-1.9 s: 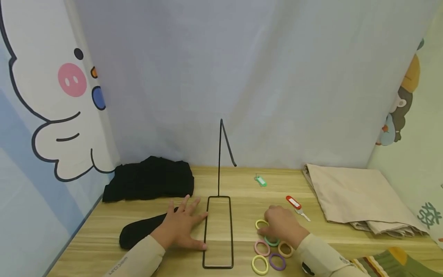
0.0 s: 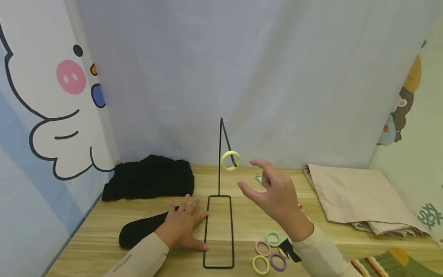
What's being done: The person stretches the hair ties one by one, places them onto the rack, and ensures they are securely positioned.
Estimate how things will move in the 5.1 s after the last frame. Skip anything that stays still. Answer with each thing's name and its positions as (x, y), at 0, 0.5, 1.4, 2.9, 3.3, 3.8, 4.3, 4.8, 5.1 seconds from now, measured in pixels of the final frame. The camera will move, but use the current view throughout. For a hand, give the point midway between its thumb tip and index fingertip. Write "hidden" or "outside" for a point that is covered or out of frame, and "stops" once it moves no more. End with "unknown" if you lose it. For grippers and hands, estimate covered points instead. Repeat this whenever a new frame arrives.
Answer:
green hair tie: (273, 239) (273, 239) (273, 237) (238, 181) (232, 163) stops
right hand: (240, 172) (256, 213) (268, 235) (237, 180) (232, 162) (240, 174) (245, 202) (253, 230) (256, 239)

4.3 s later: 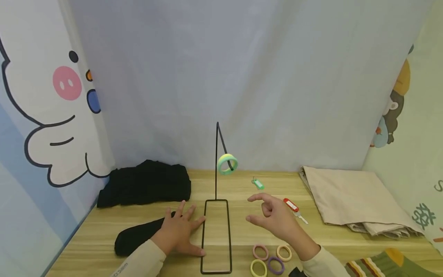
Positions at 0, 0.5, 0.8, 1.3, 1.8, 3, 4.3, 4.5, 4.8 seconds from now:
pink hair tie: (260, 252) (260, 252) (260, 252) (259, 250) (248, 242) (238, 180) (229, 169) stops
right hand: (242, 206) (250, 234) (253, 243) (253, 246) (243, 238) (234, 178) (241, 219) (245, 234) (252, 254)

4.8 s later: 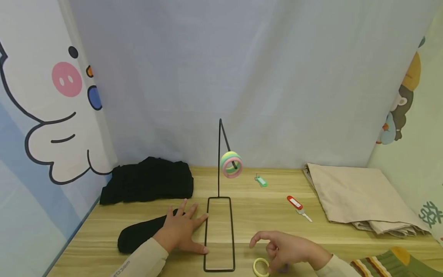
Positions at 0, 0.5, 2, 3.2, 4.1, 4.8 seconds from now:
yellow hair tie: (262, 267) (261, 268) (241, 223) (233, 168) stops
right hand: (255, 253) (256, 262) (239, 217) (242, 192) (256, 234) (270, 258)

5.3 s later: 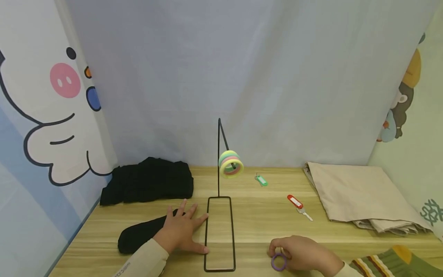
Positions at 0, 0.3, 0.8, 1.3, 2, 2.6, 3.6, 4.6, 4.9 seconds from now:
purple hair tie: (279, 262) (272, 263) (255, 258) (242, 221) (235, 171) stops
right hand: (272, 253) (264, 254) (249, 252) (239, 217) (233, 173) (246, 192) (275, 233) (285, 245) (280, 244)

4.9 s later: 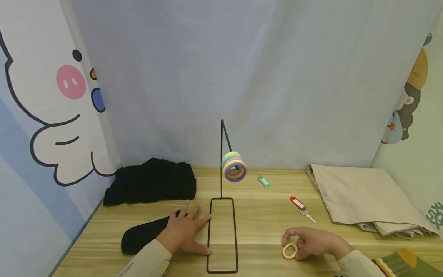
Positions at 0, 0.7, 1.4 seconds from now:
peach hair tie: (289, 251) (268, 241) (248, 194)
right hand: (283, 246) (262, 235) (242, 191)

